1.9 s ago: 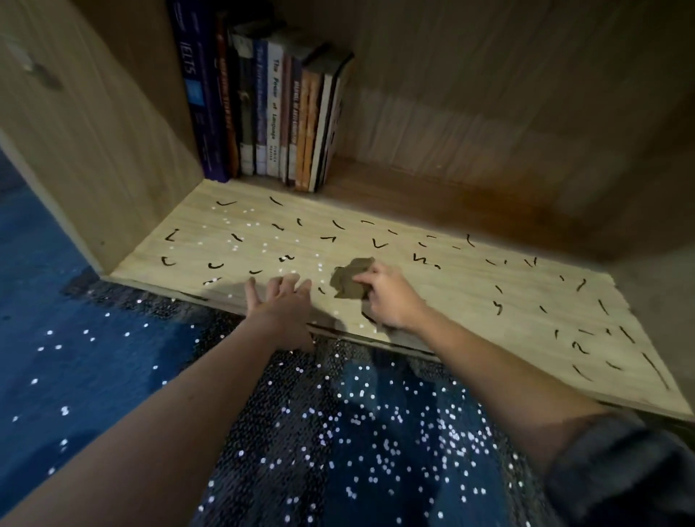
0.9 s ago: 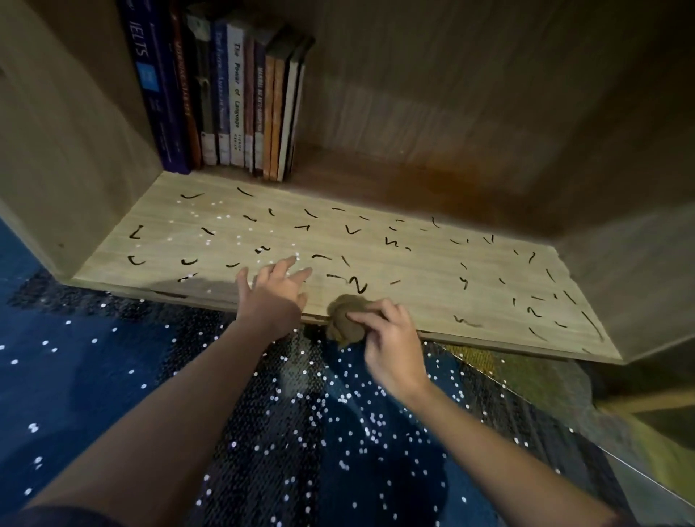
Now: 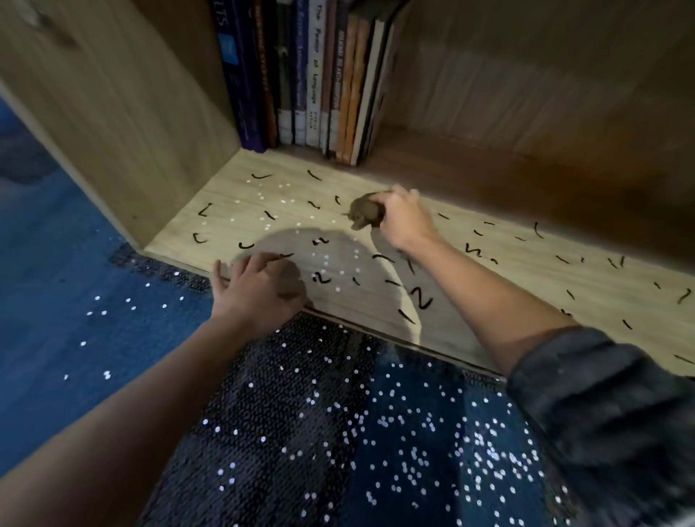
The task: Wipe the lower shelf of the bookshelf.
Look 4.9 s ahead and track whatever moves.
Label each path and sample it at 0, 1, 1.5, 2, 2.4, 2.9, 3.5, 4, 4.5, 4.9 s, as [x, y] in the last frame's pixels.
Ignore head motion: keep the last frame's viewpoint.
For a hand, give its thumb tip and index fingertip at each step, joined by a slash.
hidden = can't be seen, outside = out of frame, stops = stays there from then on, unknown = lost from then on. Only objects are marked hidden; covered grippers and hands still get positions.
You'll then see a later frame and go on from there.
olive-brown cloth: [366, 211] [351, 285] [335, 304] [355, 253] [337, 252] [303, 216] [267, 172] [279, 194] [297, 226] [271, 239]
left hand: [307, 291]/[294, 255] [288, 318]/[294, 270] [292, 331]/[300, 279] [280, 283]/[292, 255] [317, 238]/[313, 220] [293, 215]/[307, 192] [259, 176]/[271, 160] [261, 193]/[287, 181] [275, 231]/[302, 213] [248, 235]/[289, 219]
right hand: [389, 217]/[366, 195] [396, 303]/[365, 265] [369, 344]/[339, 304] [375, 263]/[362, 233] [378, 252]/[368, 232] [370, 249]/[351, 227] [338, 242]/[324, 216] [347, 248]/[331, 221] [326, 308]/[345, 264] [325, 306]/[344, 264]

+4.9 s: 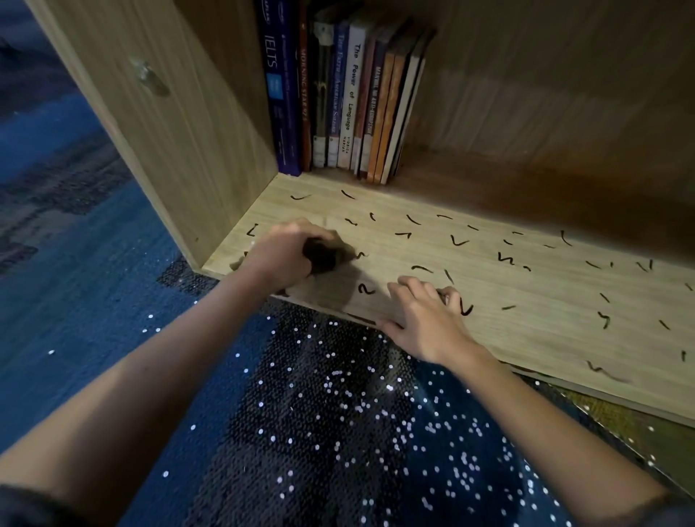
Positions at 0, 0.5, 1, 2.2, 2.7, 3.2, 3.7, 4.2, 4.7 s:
olive-brown cloth: [323, 254] [271, 256] [297, 284] [301, 271] [269, 193] [269, 300] [242, 288] [254, 311] [312, 295]
left hand: [302, 251]/[338, 236] [251, 266]/[273, 240] [279, 294]/[309, 277] [235, 287]/[240, 266] [242, 272]/[238, 268] [206, 284]/[222, 272] [194, 296]/[199, 259] [196, 296]/[192, 255] [247, 291]/[262, 264]
right hand: [374, 315]/[387, 276] [335, 308]/[359, 261] [334, 308]/[357, 261] [291, 288]/[300, 260] [288, 196]/[275, 180] [292, 281]/[257, 295] [268, 271]/[233, 272] [285, 290]/[249, 295] [338, 314]/[303, 298]

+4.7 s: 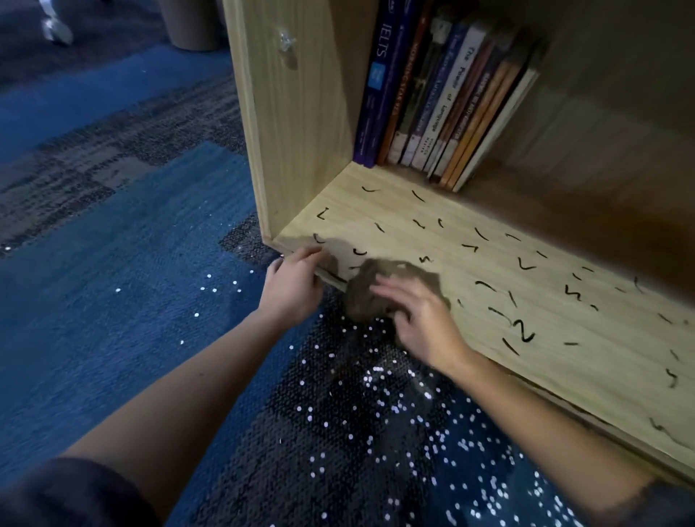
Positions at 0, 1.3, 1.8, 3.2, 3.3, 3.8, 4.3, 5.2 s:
olive-brown cloth: [378, 289] [421, 183] [446, 290] [529, 375] [529, 386] [534, 408] [546, 370] [516, 347]
left hand: [314, 272]/[331, 248] [364, 236]/[362, 214] [385, 261]/[394, 235] [462, 353]/[476, 322] [463, 352]/[477, 324] [460, 351]/[478, 322] [463, 352]/[485, 329] [456, 354]/[479, 324]
right hand: [400, 313]/[369, 290] [445, 190]/[428, 167] [493, 296]/[453, 281] [539, 411]/[525, 356] [545, 414]/[527, 366] [537, 413]/[528, 377] [557, 413]/[536, 358] [516, 376]/[503, 351]

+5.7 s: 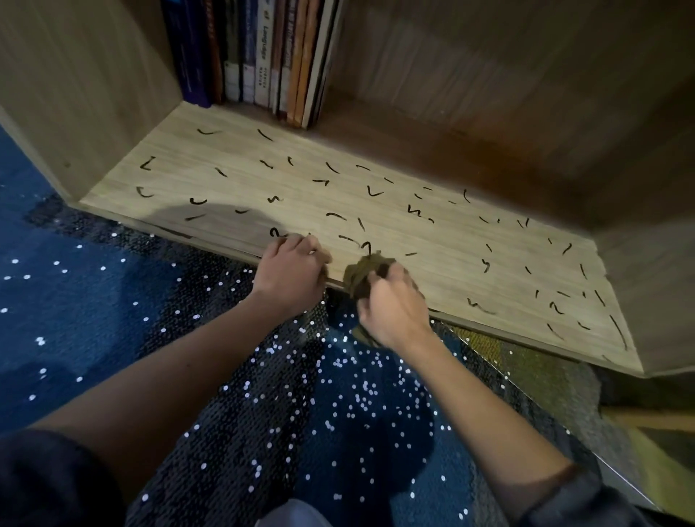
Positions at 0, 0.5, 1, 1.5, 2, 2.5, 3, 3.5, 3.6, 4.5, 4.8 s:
olive-brown cloth: [368, 279] [373, 251] [362, 256] [384, 242] [391, 274] [407, 260] [370, 213] [367, 209] [362, 230] [357, 238] [347, 252]
left hand: [327, 267]/[334, 252] [327, 273]/[328, 267] [330, 270]/[330, 263] [328, 269]/[333, 251] [370, 273]/[379, 244] [370, 275]/[374, 246] [332, 264]/[328, 249] [334, 265]/[331, 256] [334, 267]/[330, 258] [302, 272]/[302, 256] [311, 247]/[309, 239]
right hand: [366, 301]/[376, 287] [385, 275]/[376, 248] [373, 280]/[361, 246] [394, 264]/[385, 236] [403, 299]/[392, 264] [414, 277]/[406, 247] [385, 227]/[367, 206] [376, 222]/[355, 199] [372, 246]/[350, 220] [368, 257]/[346, 226] [364, 272]/[335, 235]

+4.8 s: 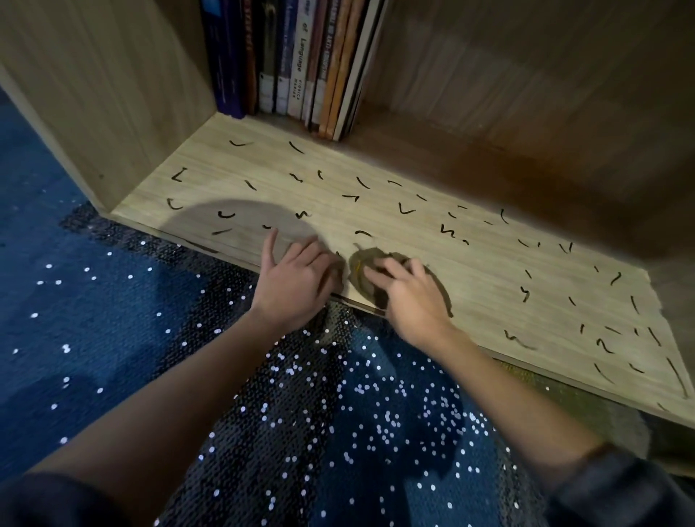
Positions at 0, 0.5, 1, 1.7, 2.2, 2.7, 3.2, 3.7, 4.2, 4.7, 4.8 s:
olive-brown cloth: [376, 274] [383, 229] [370, 222] [372, 251] [356, 246] [349, 256] [326, 237] [309, 257] [330, 241] [345, 233] [308, 245]
left hand: [339, 269]/[337, 258] [350, 269]/[328, 217] [353, 268]/[329, 217] [319, 274]/[297, 225] [315, 268]/[298, 220] [326, 271]/[307, 215] [278, 273]/[272, 244] [269, 289]/[272, 265] [266, 289]/[274, 260] [251, 293]/[264, 254] [240, 285]/[248, 244]
right hand: [393, 296]/[364, 256] [404, 249]/[376, 216] [368, 238]/[357, 214] [390, 271]/[362, 240] [366, 265]/[349, 242] [365, 276]/[337, 240] [344, 255]/[314, 223] [331, 275]/[293, 243] [347, 262]/[319, 227] [359, 251]/[336, 221] [320, 265]/[292, 233]

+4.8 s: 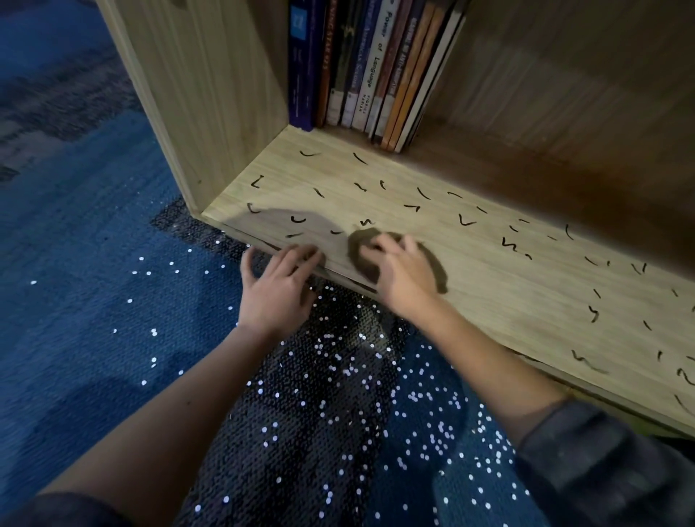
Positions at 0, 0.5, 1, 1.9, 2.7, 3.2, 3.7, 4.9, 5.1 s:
olive-brown cloth: [372, 251] [362, 271] [373, 259] [386, 280] [352, 250] [338, 248] [339, 242] [358, 233] [339, 253]
left hand: [309, 285]/[318, 248] [311, 287]/[323, 254] [313, 282]/[325, 244] [371, 248]/[348, 237] [346, 251]/[375, 232] [333, 260]/[367, 236] [337, 255]/[364, 239] [353, 238]/[381, 220] [328, 255]/[368, 239]
right hand: [384, 272]/[358, 239] [383, 289]/[349, 258] [398, 277]/[366, 246] [434, 251]/[416, 233] [407, 248]/[402, 226] stops

